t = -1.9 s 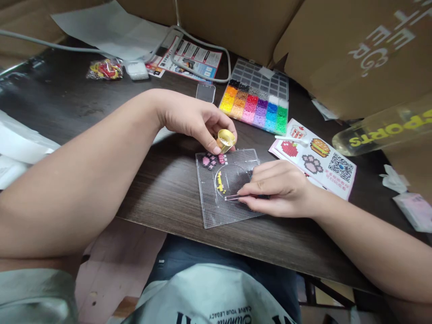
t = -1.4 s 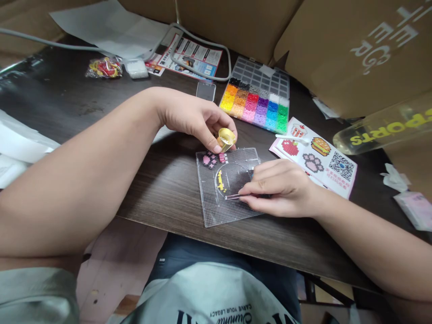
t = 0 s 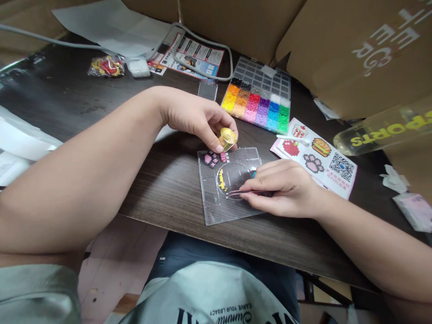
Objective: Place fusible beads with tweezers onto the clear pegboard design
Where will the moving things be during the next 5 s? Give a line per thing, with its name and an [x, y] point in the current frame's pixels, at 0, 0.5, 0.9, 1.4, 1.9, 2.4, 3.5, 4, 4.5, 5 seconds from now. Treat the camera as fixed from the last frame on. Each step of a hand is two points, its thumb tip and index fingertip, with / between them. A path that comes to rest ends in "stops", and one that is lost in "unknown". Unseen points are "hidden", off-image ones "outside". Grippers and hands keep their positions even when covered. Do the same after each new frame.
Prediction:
pink metal tweezers: [240, 192] [240, 192] [240, 192] [256, 146] [253, 142] [240, 193] [251, 147] [255, 150] [244, 154] [243, 156]
right hand: [243, 197]/[237, 197] [244, 195]/[238, 198] [243, 195]/[237, 198] [256, 150]/[252, 159] [250, 147]/[245, 149] [242, 196]/[237, 199] [245, 146]/[239, 148] [252, 155]/[247, 155] [242, 160]/[236, 161] [242, 161]/[235, 161]

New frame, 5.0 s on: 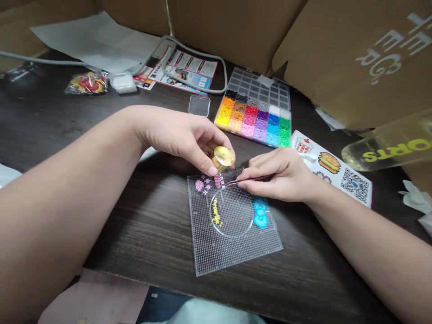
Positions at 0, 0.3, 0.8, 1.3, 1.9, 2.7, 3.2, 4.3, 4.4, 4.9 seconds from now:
pink metal tweezers: [242, 181] [241, 181] [243, 181] [246, 163] [251, 162] [249, 169] [240, 181] stops
right hand: [241, 187]/[232, 188] [240, 187]/[233, 190] [242, 187]/[235, 190] [240, 168]/[234, 169] [250, 165]/[243, 167] [248, 177]/[241, 177] [239, 188]/[232, 190] [241, 190]/[232, 193] stops

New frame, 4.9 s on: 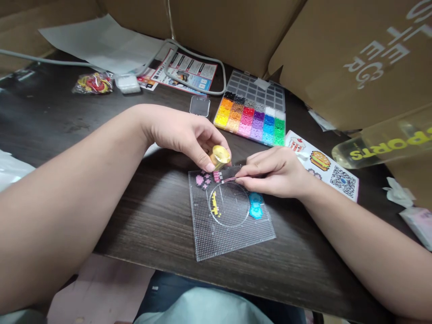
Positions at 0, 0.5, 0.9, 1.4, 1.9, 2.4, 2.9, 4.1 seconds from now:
pink metal tweezers: [238, 177] [243, 157] [244, 159] [248, 153] [238, 173] [238, 173] [242, 153] [238, 173]
right hand: [239, 183]/[232, 186] [237, 160]/[232, 163] [242, 162]/[235, 164] [245, 160]/[241, 157] [236, 178]/[230, 179] [236, 178]/[229, 181] [239, 157]/[234, 158] [234, 179]/[228, 180]

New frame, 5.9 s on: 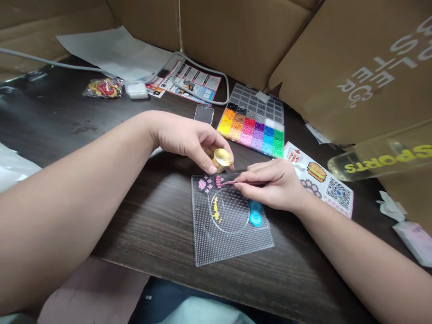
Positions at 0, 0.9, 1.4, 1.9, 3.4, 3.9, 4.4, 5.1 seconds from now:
pink metal tweezers: [238, 183] [240, 176] [243, 177] [242, 176] [248, 170] [242, 178] stops
right hand: [235, 189]/[230, 190] [238, 182]/[231, 181] [240, 183]/[232, 182] [240, 183]/[232, 183] [244, 175]/[239, 173] [238, 183]/[230, 182] [240, 182]/[231, 182] [241, 182]/[234, 186]

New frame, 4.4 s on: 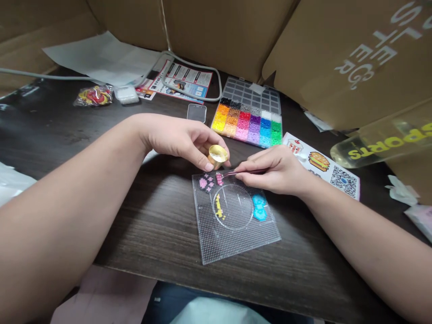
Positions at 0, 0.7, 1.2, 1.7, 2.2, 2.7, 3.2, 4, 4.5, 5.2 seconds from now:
small gold cylindrical cup: [217, 156] [218, 156] [217, 156] [217, 157] [217, 156] [219, 158] [217, 155] [219, 154] [220, 146] [155, 160]
pink metal tweezers: [240, 172] [242, 173] [240, 172] [242, 173] [242, 172] [244, 158] [245, 159] [258, 153] [271, 145] [277, 146]
left hand: [213, 174]/[228, 168] [213, 175]/[228, 169] [214, 175]/[229, 169] [214, 176]/[229, 169] [212, 176]/[229, 169] [215, 179]/[231, 169] [212, 176]/[230, 166] [214, 173]/[230, 163] [223, 164]/[228, 152] [167, 167]/[160, 156]
right hand: [238, 179]/[230, 180] [240, 179]/[232, 183] [238, 178]/[230, 181] [240, 179]/[232, 181] [239, 177]/[233, 182] [238, 161]/[232, 159] [242, 163]/[235, 160] [253, 158]/[246, 154] [264, 145]/[262, 147] [265, 153]/[273, 163]

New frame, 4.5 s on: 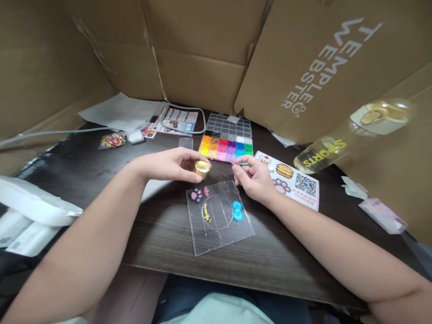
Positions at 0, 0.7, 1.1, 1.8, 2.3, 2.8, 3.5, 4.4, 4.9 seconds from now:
small gold cylindrical cup: [202, 169] [159, 183] [157, 171] [158, 164] stops
pink metal tweezers: [240, 164] [243, 164] [247, 161] [262, 164] [266, 196] [269, 196] [260, 208] [257, 204] [257, 203]
small round white dish: [153, 186] [153, 186] [153, 186] [153, 186] [153, 186] [153, 186] [184, 183] [238, 179] [238, 181]
left hand: [204, 181]/[210, 172] [167, 187]/[162, 179] [163, 174]/[160, 165] [206, 160]/[203, 153] [218, 174]/[219, 167] [137, 193]/[123, 186] [191, 191]/[178, 173] [234, 193]/[239, 172] [236, 194]/[239, 174]
right hand: [232, 165]/[235, 165] [234, 170]/[244, 176] [239, 164]/[250, 177] [265, 164]/[263, 172] [272, 198]/[269, 200] [267, 194]/[268, 198] [258, 211]/[260, 211] [258, 208]/[252, 209] [257, 207]/[251, 207]

